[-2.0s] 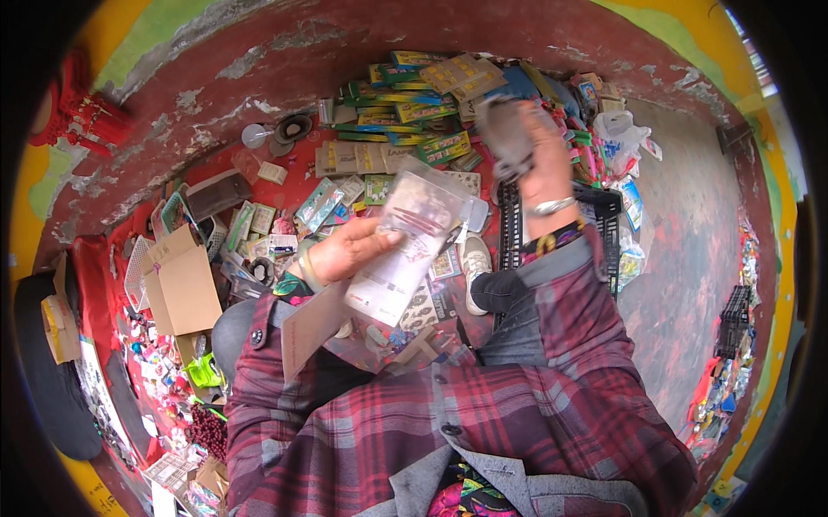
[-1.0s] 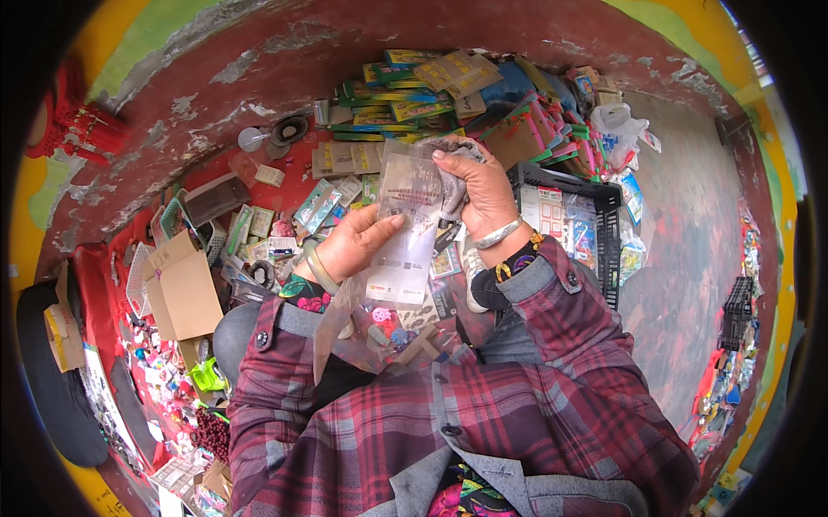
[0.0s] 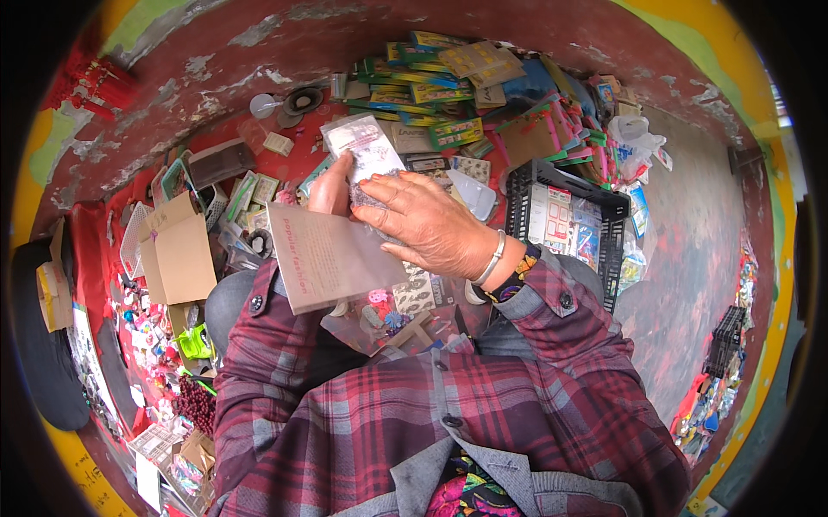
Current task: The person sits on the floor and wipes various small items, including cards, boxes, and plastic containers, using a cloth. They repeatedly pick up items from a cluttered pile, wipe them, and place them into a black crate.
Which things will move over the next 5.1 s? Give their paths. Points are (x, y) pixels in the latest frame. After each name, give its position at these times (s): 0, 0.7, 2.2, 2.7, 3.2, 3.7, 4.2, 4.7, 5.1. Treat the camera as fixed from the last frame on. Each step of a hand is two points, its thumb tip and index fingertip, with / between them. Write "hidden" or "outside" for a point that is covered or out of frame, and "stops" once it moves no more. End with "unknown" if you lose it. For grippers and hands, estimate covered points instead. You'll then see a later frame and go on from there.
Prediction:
grey cloth: (371, 199) (456, 183) (439, 223) (603, 309) (511, 318) (497, 324) (578, 287) (458, 258) (434, 264)
pink and white sticker packet: (373, 163) (391, 127) (355, 140) (628, 255) (522, 270) (505, 274) hidden hidden hidden
white "popular fashion" card packet: (336, 257) (348, 281) (326, 278) (350, 275) (360, 285) (361, 289) (368, 268) (367, 162) (339, 203)
left hand: (347, 151)/(366, 168) (363, 144)/(401, 152) (324, 142)/(376, 138) (391, 163)/(421, 166) (395, 192)/(419, 198) (396, 198)/(419, 204) (370, 139)/(413, 139) (285, 138)/(348, 118) (293, 172)/(354, 128)
right hand: (391, 233)/(363, 207) (458, 140)/(454, 131) (430, 169)/(426, 178) (623, 287)/(624, 280) (523, 299)/(521, 294) (506, 309)/(504, 306) (566, 280)/(578, 250) (428, 217)/(427, 221) (405, 214)/(401, 225)

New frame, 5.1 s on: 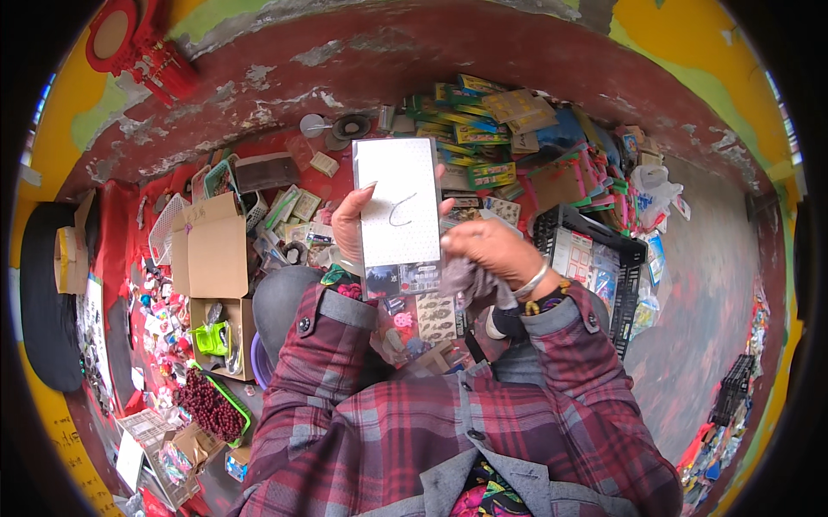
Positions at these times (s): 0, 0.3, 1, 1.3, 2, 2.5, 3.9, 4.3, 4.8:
grey cloth: (472, 282) (445, 232) (409, 244) (466, 178) (449, 174) (449, 176) (474, 190) (424, 237) (477, 260)
white "popular fashion" card packet: (399, 217) (416, 217) (463, 182) (471, 220) (470, 255) (462, 245) (407, 191) (409, 189) (393, 181)
left hand: (366, 183)/(417, 156) (391, 186)/(439, 164) (397, 186)/(437, 185) (426, 202)/(461, 198) (443, 209)/(475, 203) (431, 197)/(469, 189) (375, 175)/(387, 159) (383, 180)/(407, 167) (354, 171)/(365, 152)
right hand: (452, 235)/(447, 245) (455, 271)/(454, 215) (423, 261)/(410, 221) (473, 191)/(484, 155) (456, 191)/(457, 158) (456, 189)/(459, 158) (483, 213)/(485, 177) (440, 244)/(428, 223) (472, 206)/(453, 217)

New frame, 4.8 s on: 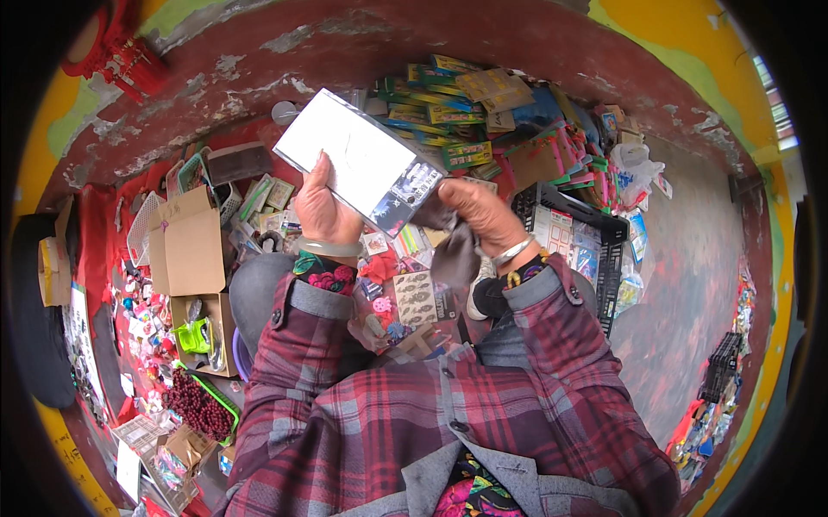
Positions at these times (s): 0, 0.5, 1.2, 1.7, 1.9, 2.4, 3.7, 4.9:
grey cloth: (450, 239) (417, 233) (367, 225) (377, 190) (437, 154) (498, 151) (478, 161) (474, 170)
white "popular fashion" card packet: (361, 162) (372, 182) (410, 198) (419, 212) (434, 233) (437, 245) (427, 238) (402, 201)
left hand: (320, 154)/(332, 134) (335, 157)/(359, 135) (350, 168)/(423, 153) (367, 185)/(420, 160) (397, 183)/(443, 175) (414, 194)/(421, 152) (425, 221)/(435, 166) (373, 169)/(386, 151)
right hand: (443, 184)/(424, 196) (415, 234)/(400, 205) (386, 243)/(373, 197) (389, 230)/(381, 185) (438, 168)/(440, 131) (522, 130)/(515, 124) (496, 137)/(489, 142) (511, 139)/(485, 133)

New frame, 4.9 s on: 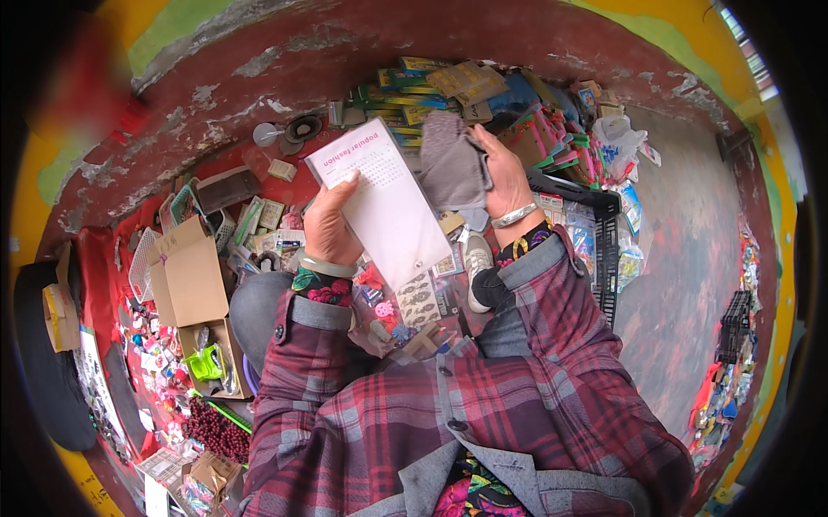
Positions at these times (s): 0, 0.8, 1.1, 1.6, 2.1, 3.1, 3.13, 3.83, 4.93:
grey cloth: (450, 164) (438, 200) (438, 226) (426, 216) (447, 184) (435, 159) (446, 155) (395, 157) (383, 187)
white "popular fashion" card packet: (382, 204) (403, 213) (361, 190) (345, 181) (419, 214) (427, 241) (427, 241) (416, 230) (427, 236)
left hand: (349, 178)/(360, 159) (380, 174)/(382, 168) (325, 163)/(327, 155) (295, 165)/(300, 154) (398, 223)/(383, 179) (419, 223)/(429, 197) (417, 221)/(427, 194) (397, 217)/(407, 171) (404, 226)/(417, 178)
right hand: (481, 128)/(456, 127) (416, 184)/(407, 171) (410, 210)/(401, 197) (418, 183)/(412, 166) (462, 197)/(440, 178) (441, 152)/(440, 137) (456, 145)/(456, 132) (402, 196)/(389, 163) (416, 183)/(403, 158)

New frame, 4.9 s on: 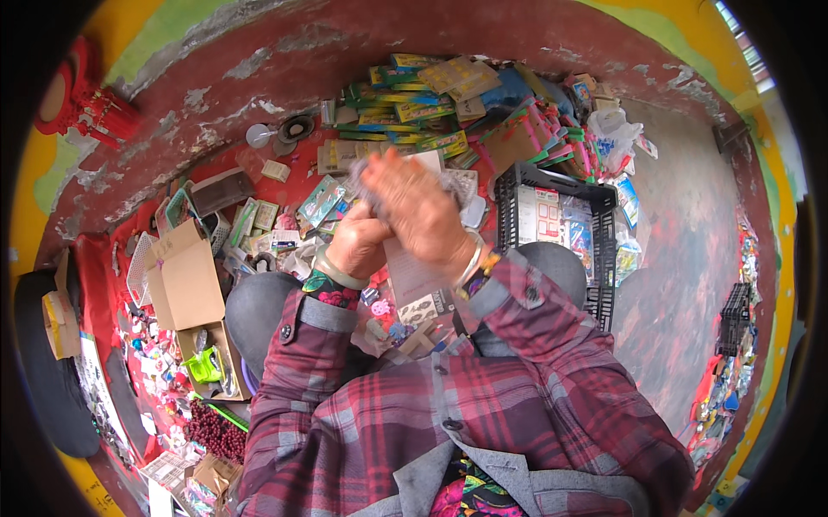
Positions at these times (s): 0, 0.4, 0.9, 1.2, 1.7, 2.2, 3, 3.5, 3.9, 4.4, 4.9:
grey cloth: (371, 185) (481, 133) (459, 153) (453, 145) (408, 189) (420, 188) (442, 165) (377, 213) (372, 239) (370, 252) (374, 253)
white "popular fashion" card packet: (418, 233) (394, 216) (406, 226) (396, 221) (400, 236) (411, 240) (402, 194) (651, 261) (587, 337) (560, 324) (560, 321)
left hand: (394, 223)/(406, 174) (369, 212)/(379, 160) (383, 222)/(394, 172) (374, 199)/(380, 166) (400, 211)/(411, 188) (407, 217)/(416, 209) (368, 184)/(377, 180) (355, 181)/(369, 165) (359, 202)/(372, 193) (354, 220)/(367, 211) (359, 225)/(368, 210)
right hand: (405, 180)/(391, 155) (523, 112)/(506, 102) (477, 126)/(465, 125) (491, 118)/(465, 113) (406, 196)/(402, 156) (407, 179)/(421, 156) (437, 171)/(421, 183) (657, 280)/(656, 270) (592, 350)/(594, 345) (562, 335)/(559, 334) (551, 337)/(559, 342)

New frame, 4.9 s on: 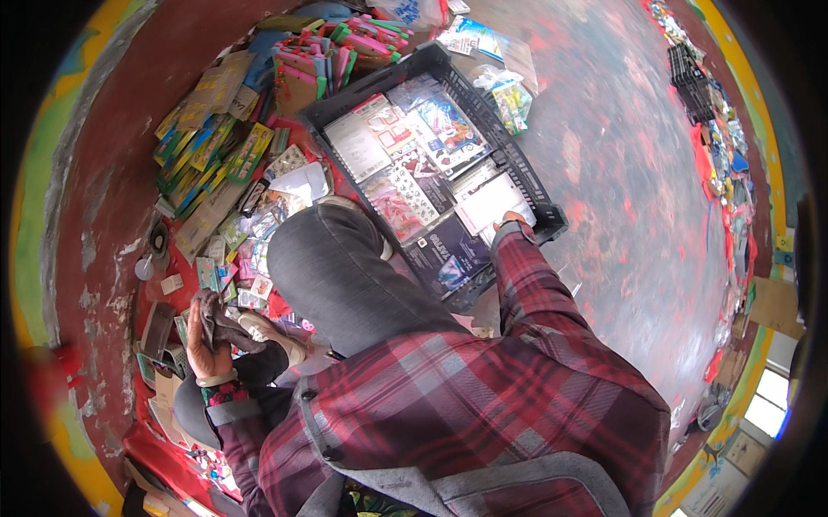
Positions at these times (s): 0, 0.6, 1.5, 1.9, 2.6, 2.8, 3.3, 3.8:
grey cloth: (222, 323) (207, 445) (310, 403) (316, 397) (304, 421) (307, 421) (306, 422) (302, 430)
left hand: (193, 318)/(194, 297) (211, 473)/(204, 462) (330, 394)/(311, 397) (316, 400)/(318, 399) (296, 426)/(294, 422) (297, 423)/(296, 419) (296, 422)/(295, 421) (282, 433)/(293, 429)
right hand: (493, 228)/(507, 226) (265, 129)/(258, 120) (228, 223)/(233, 222) (214, 249)/(220, 248) stops

